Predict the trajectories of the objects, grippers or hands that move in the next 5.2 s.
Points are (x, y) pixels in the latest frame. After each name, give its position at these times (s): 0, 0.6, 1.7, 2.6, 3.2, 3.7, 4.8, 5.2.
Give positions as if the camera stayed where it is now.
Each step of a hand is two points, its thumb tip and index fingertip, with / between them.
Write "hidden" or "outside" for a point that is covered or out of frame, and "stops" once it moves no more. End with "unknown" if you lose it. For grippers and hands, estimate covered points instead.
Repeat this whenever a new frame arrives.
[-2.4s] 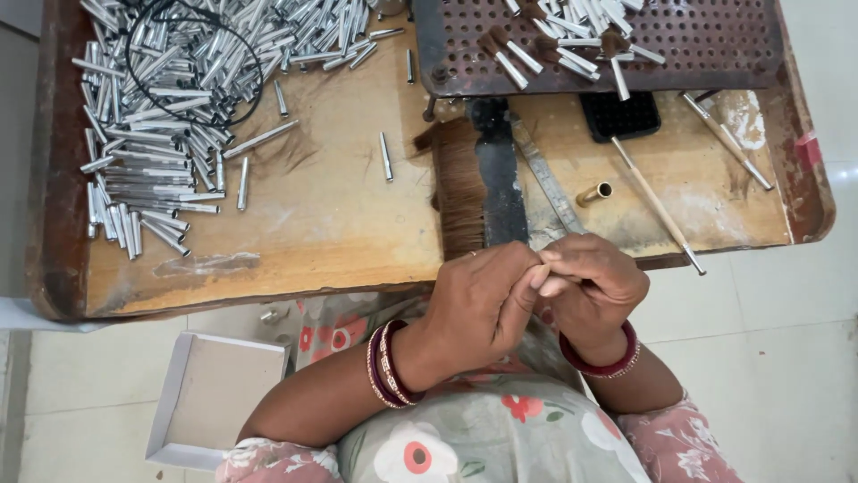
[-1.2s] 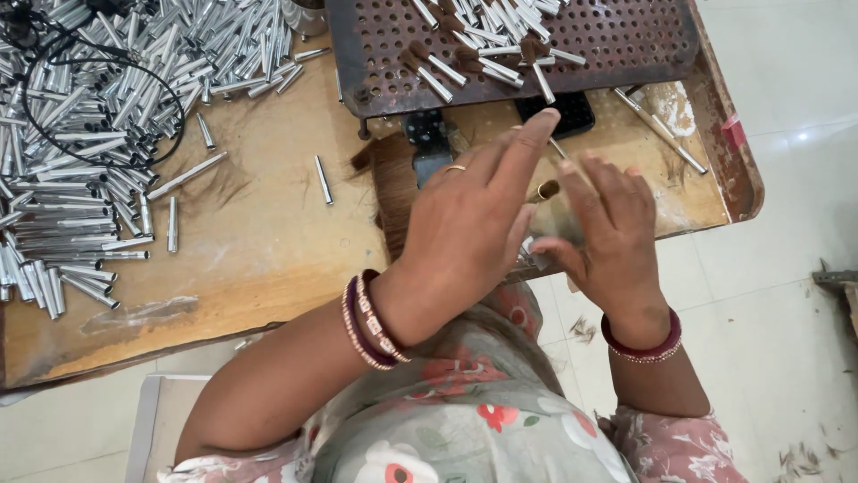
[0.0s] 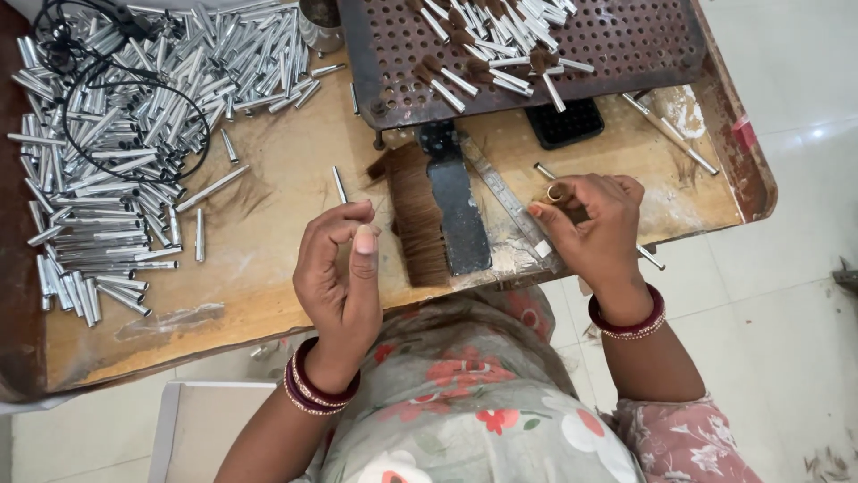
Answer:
thin wooden rod with metal tips: (599, 216) (599, 216) (599, 216) (599, 216) (599, 216) (599, 216) (599, 216) (601, 190)
silver metal ferrule: hidden hidden hidden hidden (514, 286) (513, 293) (499, 298) (436, 248)
tuft of brown bristles: (559, 193) hidden (533, 273) (559, 258) (537, 284) (532, 295) hidden hidden
left hand: (366, 233)/(368, 231) (377, 236)/(370, 233) (516, 270)/(521, 282) (394, 220)/(424, 169) (493, 287)/(493, 273) (491, 293)/(488, 282) (500, 311)/(493, 287) (446, 264)/(444, 253)
right hand: (532, 206)/(552, 194) (549, 180)/(561, 179) (527, 270)/(542, 266) (574, 264)/(579, 248) (558, 284)/(550, 274) (533, 293)/(544, 281) (522, 317)/(530, 284) (594, 198)/(616, 198)

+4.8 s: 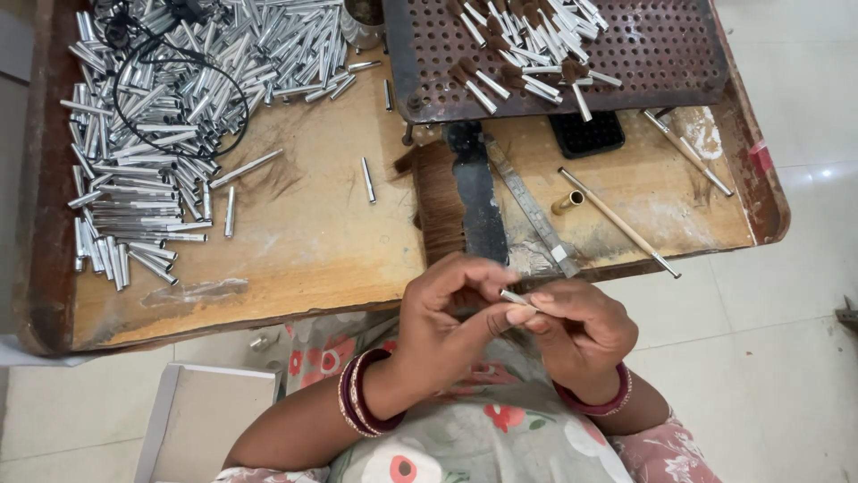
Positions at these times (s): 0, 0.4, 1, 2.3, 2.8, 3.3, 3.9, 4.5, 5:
thin wooden rod with metal tips: (619, 221) (616, 204) (530, 278) (653, 188) stops
silver metal ferrule: (516, 299) (459, 246) (451, 244) (523, 317) (544, 333) (589, 288) (589, 224) hidden hidden
tuft of brown bristles: hidden hidden hidden hidden (526, 295) (578, 269) (569, 209) hidden hidden
left hand: (517, 311)/(511, 288) (468, 262)/(465, 252) (458, 256)/(456, 249) (492, 296)/(502, 298) (533, 319)/(526, 310) (556, 351)/(541, 331) (522, 311)/(515, 292) (469, 278)/(424, 198) (392, 257)/(360, 222)
right hand: (538, 319)/(547, 287) (612, 210)/(633, 211) (544, 283)/(559, 277) (527, 330)/(541, 313) (535, 342)/(548, 331) (602, 294)/(599, 284) (597, 231)/(603, 219) (492, 258)/(497, 240) (448, 268)/(456, 261)

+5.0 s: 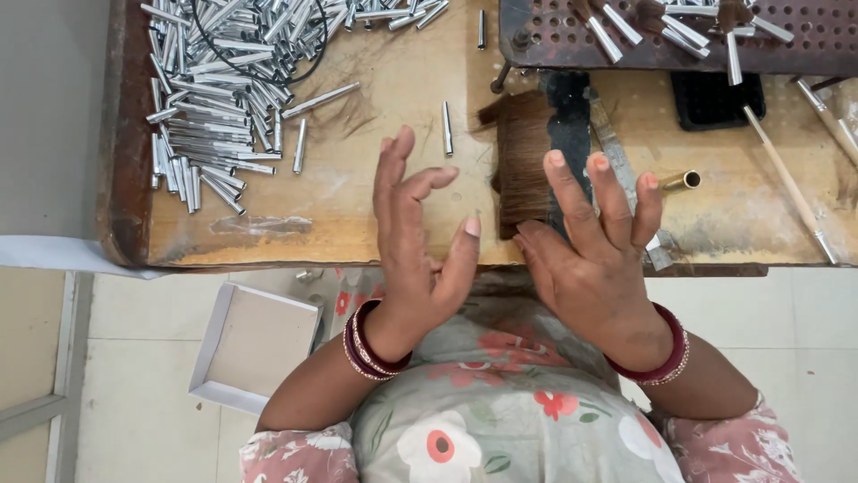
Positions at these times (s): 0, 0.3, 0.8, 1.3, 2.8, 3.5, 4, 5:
tuft of brown bristles: hidden hidden (554, 213) (573, 257) hidden (554, 234) (563, 253) (683, 221)
left hand: (469, 216)/(440, 173) (505, 241)/(507, 209) (504, 239)/(507, 228) (569, 252)/(553, 259) (505, 204)/(492, 220) (530, 236)/(529, 224) (542, 241)/(539, 253) (587, 224)/(575, 214)
right hand: (520, 235)/(530, 229) (527, 221)/(540, 223) (560, 217)/(570, 215) (576, 253)/(594, 252) (558, 214)/(567, 215) (549, 249)/(558, 218) (546, 256)/(560, 231) (690, 218)/(689, 221)

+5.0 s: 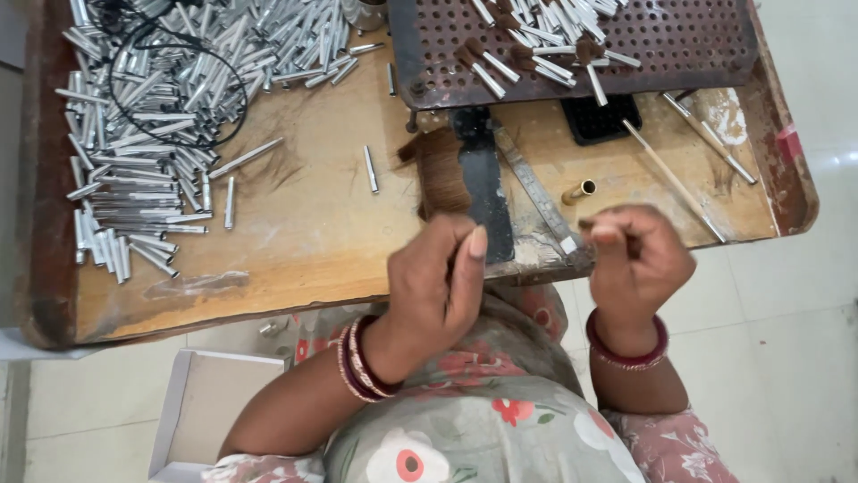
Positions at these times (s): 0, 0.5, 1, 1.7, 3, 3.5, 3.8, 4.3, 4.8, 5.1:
small brass cylinder mould: (578, 192) (578, 192) (578, 192) (608, 200) (580, 196) stops
tuft of brown bristles: (589, 225) (594, 192) (589, 181) (615, 199) hidden (581, 242) (560, 252) (556, 270) (604, 258) (604, 258)
left hand: (497, 241)/(486, 233) (567, 202)/(601, 129) (545, 202)/(557, 100) (466, 251)/(438, 168) (433, 224)/(418, 213) (549, 250)/(546, 220) (552, 261)/(548, 263) (536, 267)/(529, 268) (308, 76)/(314, 73) (301, 86)/(297, 73)
right hand: (592, 222)/(595, 225) (602, 183)/(604, 181) (568, 237)/(622, 160) (578, 204)/(595, 190) (584, 182)/(593, 180) (618, 244)/(606, 233) (595, 280)/(580, 241) (566, 272)/(577, 264) (620, 259)/(629, 248) (622, 257)/(626, 250)

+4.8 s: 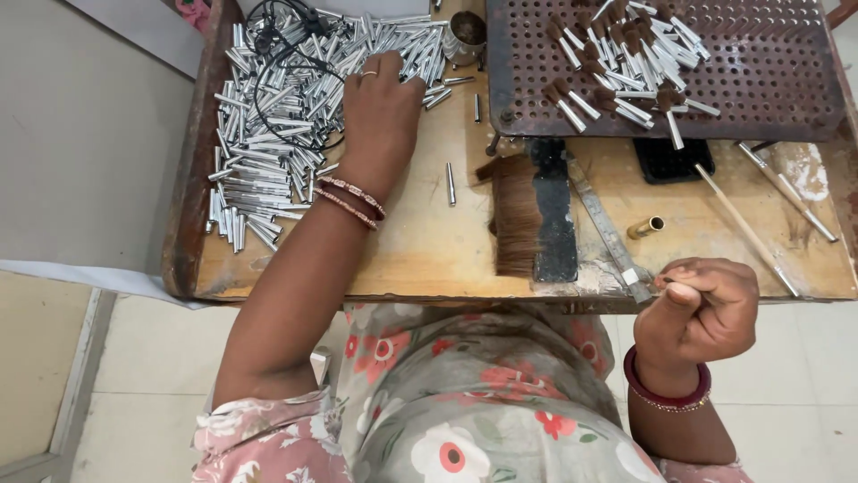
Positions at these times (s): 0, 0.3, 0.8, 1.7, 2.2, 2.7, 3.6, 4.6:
thin wooden rod with metal tips: (745, 228) (745, 228) (745, 228) (745, 228) (745, 228) (745, 228) (594, 292) (700, 237)
silver metal ferrule: hidden hidden (607, 316) (593, 307) (587, 303) (591, 315) (517, 250) (587, 322)
tuft of brown bristles: (662, 280) (662, 281) (634, 297) (612, 311) hidden hidden hidden hidden
left hand: (407, 99)/(412, 98) (400, 107)/(399, 96) (596, 314)/(603, 305) (557, 303)/(573, 291) (564, 302)/(566, 290) (575, 318)/(578, 300) (516, 259)/(515, 248) (570, 306)/(574, 293)
right hand: (679, 282)/(688, 276) (681, 280)/(684, 278) (650, 301)/(651, 290) (605, 314)/(619, 303) (606, 324)/(626, 298) (601, 333)/(608, 298) (604, 304)/(621, 292) (581, 329)/(598, 312)

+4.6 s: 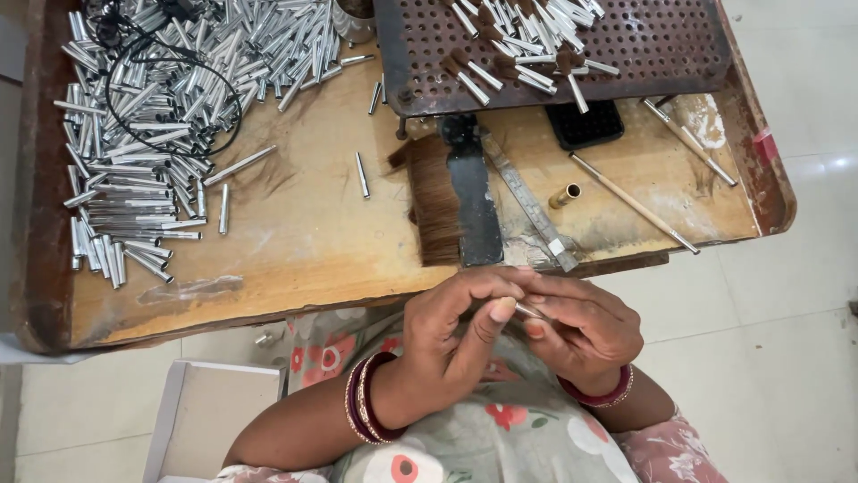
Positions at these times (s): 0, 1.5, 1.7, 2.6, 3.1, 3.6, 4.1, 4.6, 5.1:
silver metal ferrule: (531, 313) (588, 285) (586, 283) hidden hidden hidden hidden hidden hidden
tuft of brown bristles: hidden hidden hidden hidden hidden (440, 258) (448, 252) (487, 268) (508, 278)
left hand: (510, 304)/(514, 288) (558, 353)/(545, 331) (562, 353)/(544, 329) (452, 279)/(449, 172) (427, 285)/(396, 183) (396, 252)/(365, 205) (444, 265)/(440, 247) (466, 274)/(455, 267) (498, 279)/(493, 286)
right hand: (527, 317)/(542, 297) (603, 299)/(598, 286) (601, 299)/(593, 283) (539, 212)/(560, 175) (546, 255)/(491, 175) (448, 245)/(454, 240) (459, 249)/(468, 248) (503, 275)/(522, 268) (514, 281)/(523, 271)

